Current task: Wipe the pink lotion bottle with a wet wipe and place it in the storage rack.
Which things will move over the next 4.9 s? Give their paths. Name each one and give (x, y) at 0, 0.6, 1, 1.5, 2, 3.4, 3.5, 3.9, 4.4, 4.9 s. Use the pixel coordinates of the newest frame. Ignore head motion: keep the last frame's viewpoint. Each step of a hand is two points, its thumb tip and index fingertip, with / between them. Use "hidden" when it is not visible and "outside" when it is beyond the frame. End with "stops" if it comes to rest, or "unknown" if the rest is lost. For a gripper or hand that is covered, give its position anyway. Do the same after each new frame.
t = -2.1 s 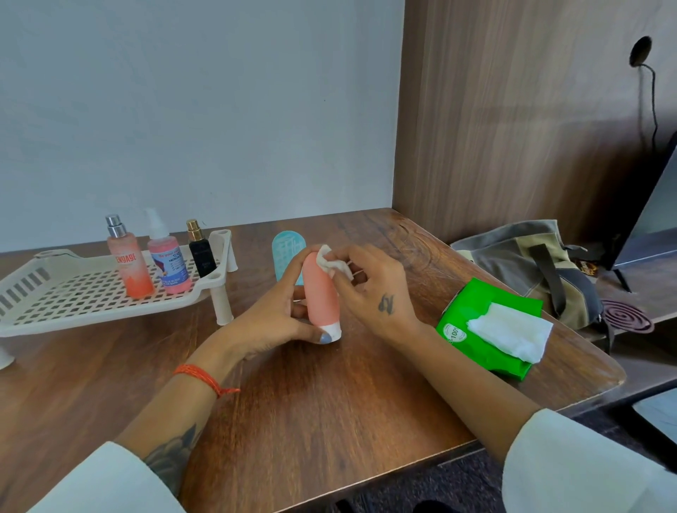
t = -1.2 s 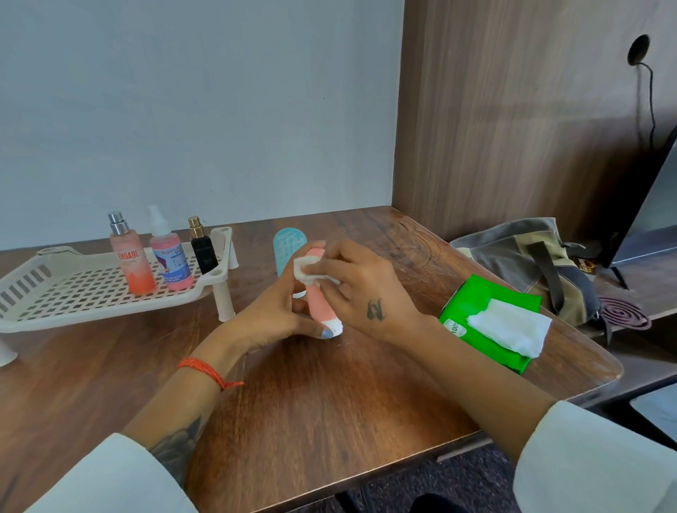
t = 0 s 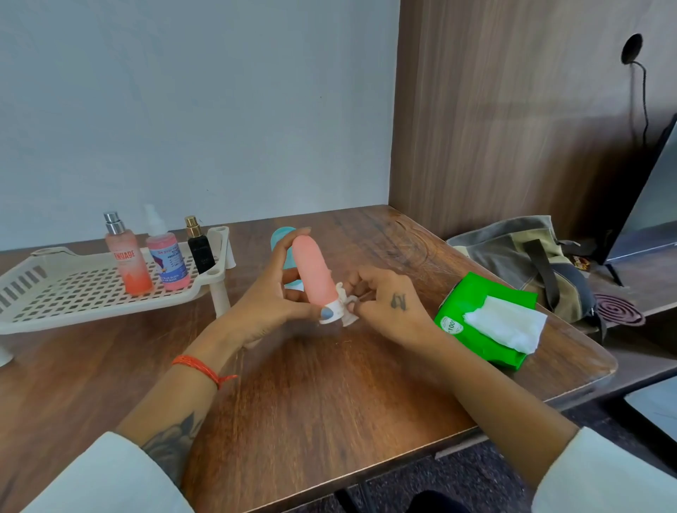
pink lotion bottle: (316, 278) (318, 263) (313, 259) (314, 266) (318, 268) (74, 194) (67, 200) (93, 246) (100, 259) (98, 259)
left hand: (337, 318)/(314, 226) (343, 305)/(306, 226) (335, 297)/(299, 214) (345, 303)/(302, 212) (335, 298)/(299, 207) outside/(14, 201) (3, 224)/(22, 209) (12, 235)/(31, 229) (13, 235)/(38, 231) (14, 236)/(37, 233)
right hand: (349, 301)/(343, 293) (354, 303)/(347, 288) (341, 317)/(322, 308) (361, 294)/(349, 283) (320, 210)/(343, 241) (50, 182)/(47, 162) (42, 189)/(35, 168) (64, 237)/(58, 222) (69, 248)/(65, 234) (68, 250)/(62, 235)

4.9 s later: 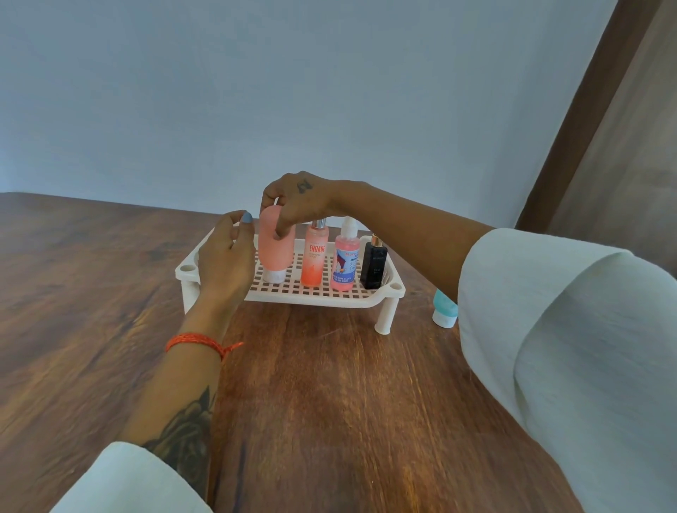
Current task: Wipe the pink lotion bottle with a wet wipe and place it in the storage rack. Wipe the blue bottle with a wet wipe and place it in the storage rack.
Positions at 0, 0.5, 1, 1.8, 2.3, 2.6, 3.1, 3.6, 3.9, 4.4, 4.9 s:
blue squeeze bottle: (445, 305) (445, 305) (445, 305) (453, 293) (465, 310) (468, 318) (474, 318) (478, 325) (476, 325) stops
crumpled white wet wipe: (515, 361) (515, 361) (515, 361) (515, 361) (515, 361) (515, 361) (518, 313) (486, 296) (496, 300) (490, 286) (471, 306)
left hand: (241, 212)/(246, 211) (249, 211)/(243, 199) (361, 221)/(330, 173) (492, 330)/(465, 256) (491, 356)/(475, 265) (490, 365)/(489, 277) (505, 364)/(488, 265) (504, 365)/(504, 278) (500, 360)/(494, 277) stops
right hand: (273, 233)/(264, 217) (279, 221)/(267, 206) (404, 188)/(399, 170) (459, 301)/(460, 282) (484, 320)/(474, 302) (502, 322)/(490, 300) (525, 311)/(521, 314) (509, 309)/(495, 294) (506, 295)/(498, 290) (513, 298)/(501, 283) (497, 315)/(481, 300)

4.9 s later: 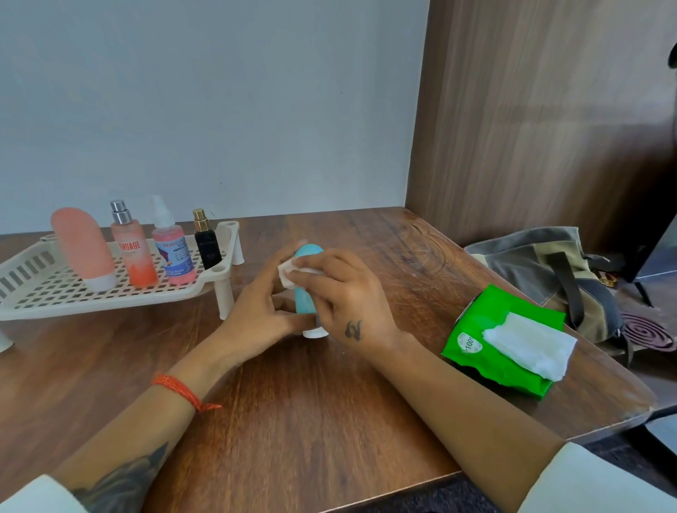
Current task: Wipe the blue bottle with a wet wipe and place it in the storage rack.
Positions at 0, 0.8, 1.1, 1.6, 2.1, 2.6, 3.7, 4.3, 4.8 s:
crumpled white wet wipe: (290, 273) (334, 267) (305, 253) (298, 280) (305, 260) (302, 303) (304, 258) (322, 266) (319, 303)
right hand: (311, 276)/(292, 265) (340, 256)/(336, 245) (315, 261)/(305, 241) (318, 299)/(298, 280) (316, 274)/(309, 255) (317, 299)/(299, 292) (322, 275)/(309, 255) (336, 271)/(322, 264) (335, 304)/(324, 303)

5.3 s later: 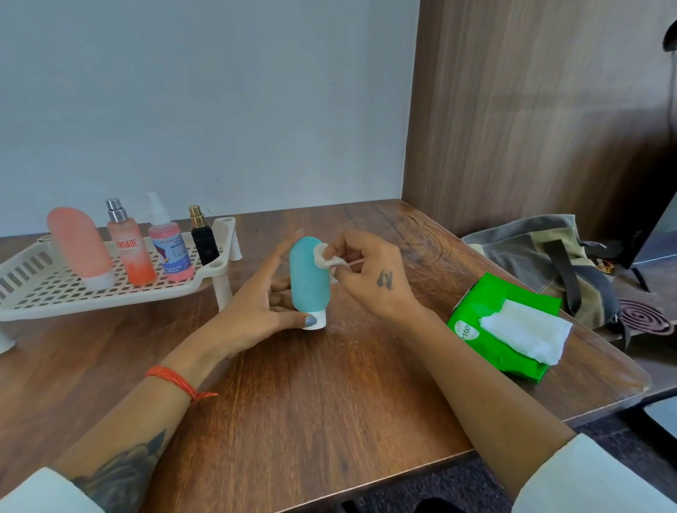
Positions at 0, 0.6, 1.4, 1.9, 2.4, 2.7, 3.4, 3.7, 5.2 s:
crumpled white wet wipe: (327, 258) (324, 241) (313, 250) (301, 301) (315, 267) (310, 280) (313, 303) (325, 262) (310, 266)
right hand: (335, 265)/(327, 258) (331, 245)/(327, 232) (323, 257)/(312, 249) (312, 305)/(297, 303) (328, 271)/(316, 266) (322, 280)/(308, 274) (326, 292)/(313, 297) (332, 263)/(326, 258) (318, 270)/(304, 257)

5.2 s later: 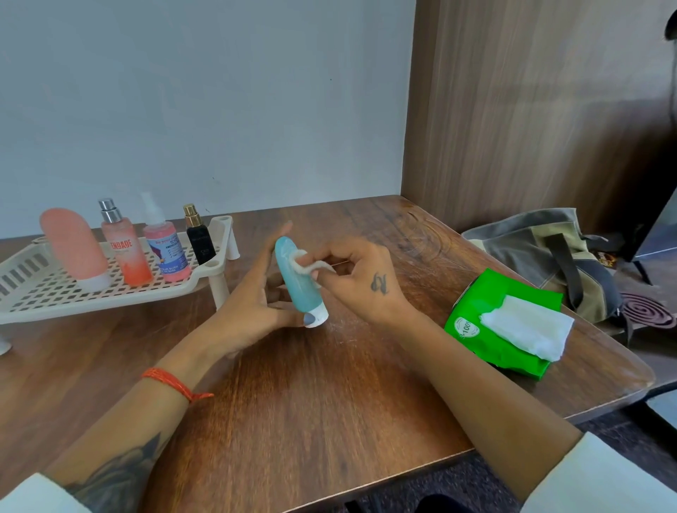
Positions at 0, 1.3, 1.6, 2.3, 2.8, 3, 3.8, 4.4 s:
crumpled white wet wipe: (307, 264) (305, 247) (302, 238) (287, 255) (307, 265) (295, 266) (295, 263) (305, 248)
left hand: (315, 319)/(294, 223) (309, 323)/(305, 234) stops
right hand: (315, 268)/(301, 256) (320, 254)/(306, 239) (321, 247)/(306, 226) (307, 265)/(288, 248) (313, 266)/(307, 260) (300, 274)/(295, 260) (310, 264)/(301, 255) (310, 252)/(308, 238)

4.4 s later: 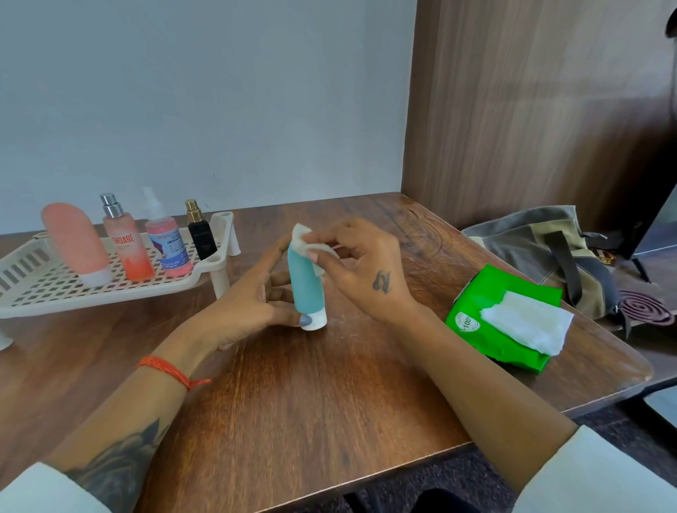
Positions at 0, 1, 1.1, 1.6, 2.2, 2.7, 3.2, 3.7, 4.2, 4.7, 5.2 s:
crumpled white wet wipe: (307, 243) (292, 248) (302, 244) (295, 243) (291, 251) (312, 252) (331, 311) (325, 289) (314, 289) (297, 248) (305, 307)
right hand: (312, 247)/(310, 233) (317, 253)/(303, 244) (320, 250)/(309, 240) (321, 249)/(306, 238) (316, 255)/(303, 248) (316, 255)/(314, 251) (329, 304)/(329, 303) (327, 286)/(326, 285) (321, 286)/(312, 286) (320, 258)/(304, 241) (310, 305)/(300, 303)

